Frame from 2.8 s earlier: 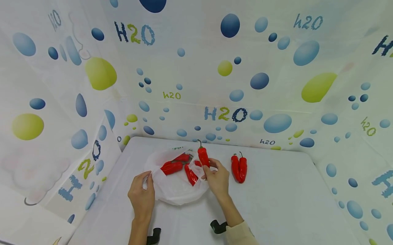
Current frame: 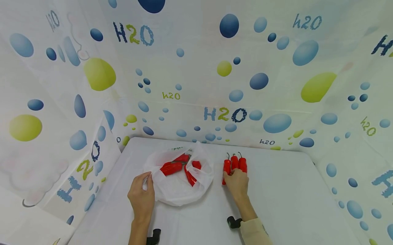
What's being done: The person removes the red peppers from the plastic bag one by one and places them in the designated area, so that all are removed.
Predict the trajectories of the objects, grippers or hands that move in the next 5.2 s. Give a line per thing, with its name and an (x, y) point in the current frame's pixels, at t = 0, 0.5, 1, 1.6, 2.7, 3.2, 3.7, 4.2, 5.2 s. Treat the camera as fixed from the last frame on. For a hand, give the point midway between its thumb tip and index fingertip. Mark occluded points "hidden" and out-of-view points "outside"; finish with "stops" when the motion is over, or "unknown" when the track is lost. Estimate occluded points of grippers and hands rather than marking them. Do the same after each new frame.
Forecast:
right hand: (223, 174) (224, 174) (225, 173) (216, 166) (185, 185) (187, 185) (190, 180) (189, 179) (186, 185)

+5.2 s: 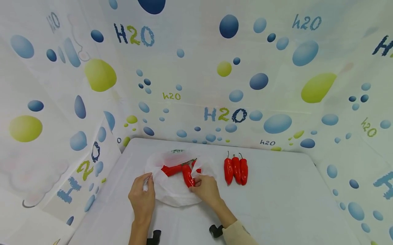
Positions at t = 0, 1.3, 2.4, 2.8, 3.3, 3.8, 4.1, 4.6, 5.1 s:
red pepper: (187, 176) (188, 174) (192, 171) (194, 170) (199, 166) (209, 161) (214, 160) (220, 162) (221, 166)
right hand: (186, 186) (188, 184) (192, 183) (194, 182) (199, 178) (208, 173) (213, 171) (216, 173) (216, 176)

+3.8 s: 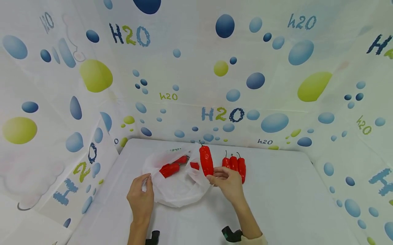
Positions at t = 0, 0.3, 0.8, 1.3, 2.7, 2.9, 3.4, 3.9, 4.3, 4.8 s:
red pepper: (225, 164) (225, 164) (225, 164) (225, 164) (233, 163) (235, 163) (240, 163) (242, 165) (238, 170) (238, 170)
red pepper: (206, 161) (212, 160) (217, 162) (218, 166) (224, 169) (226, 168) (230, 169) (233, 169) (231, 170) (229, 170)
red pepper: (233, 164) (233, 164) (233, 164) (233, 164) (240, 165) (241, 164) (247, 166) (249, 168) (246, 167) (246, 167)
red pepper: (241, 169) (241, 169) (241, 169) (241, 169) (247, 168) (248, 167) (253, 168) stops
right hand: (205, 173) (210, 171) (214, 172) (214, 175) (220, 178) (222, 178) (226, 177) (230, 178) (228, 181) (228, 176)

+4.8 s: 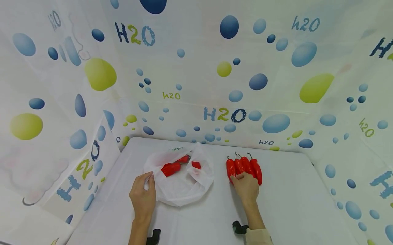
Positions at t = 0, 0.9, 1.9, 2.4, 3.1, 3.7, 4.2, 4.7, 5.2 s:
right hand: (229, 177) (195, 176) (185, 184) (187, 181) (193, 174) (195, 178) (194, 180) (196, 177) (200, 177)

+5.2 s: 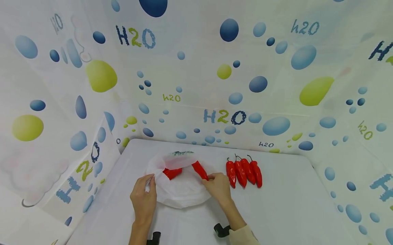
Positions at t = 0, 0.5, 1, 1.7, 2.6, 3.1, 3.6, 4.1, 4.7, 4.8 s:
red pepper: (200, 170) (203, 170) (206, 170) (211, 168) (235, 177) (244, 179) (251, 184) (256, 190) (261, 193) (261, 193)
right hand: (200, 179) (204, 179) (211, 174) (220, 166) (238, 162) (246, 162) (250, 166) (251, 172) (252, 176) (253, 176)

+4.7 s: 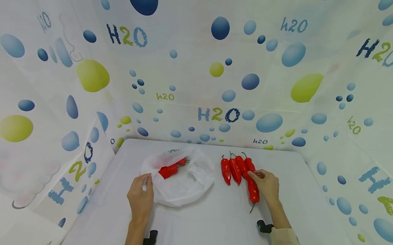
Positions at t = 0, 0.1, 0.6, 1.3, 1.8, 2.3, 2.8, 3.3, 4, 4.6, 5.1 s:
right hand: (247, 173) (247, 173) (249, 176) (250, 176) (244, 168) (226, 165) (208, 166) (190, 171) (173, 176) (167, 172) (167, 172)

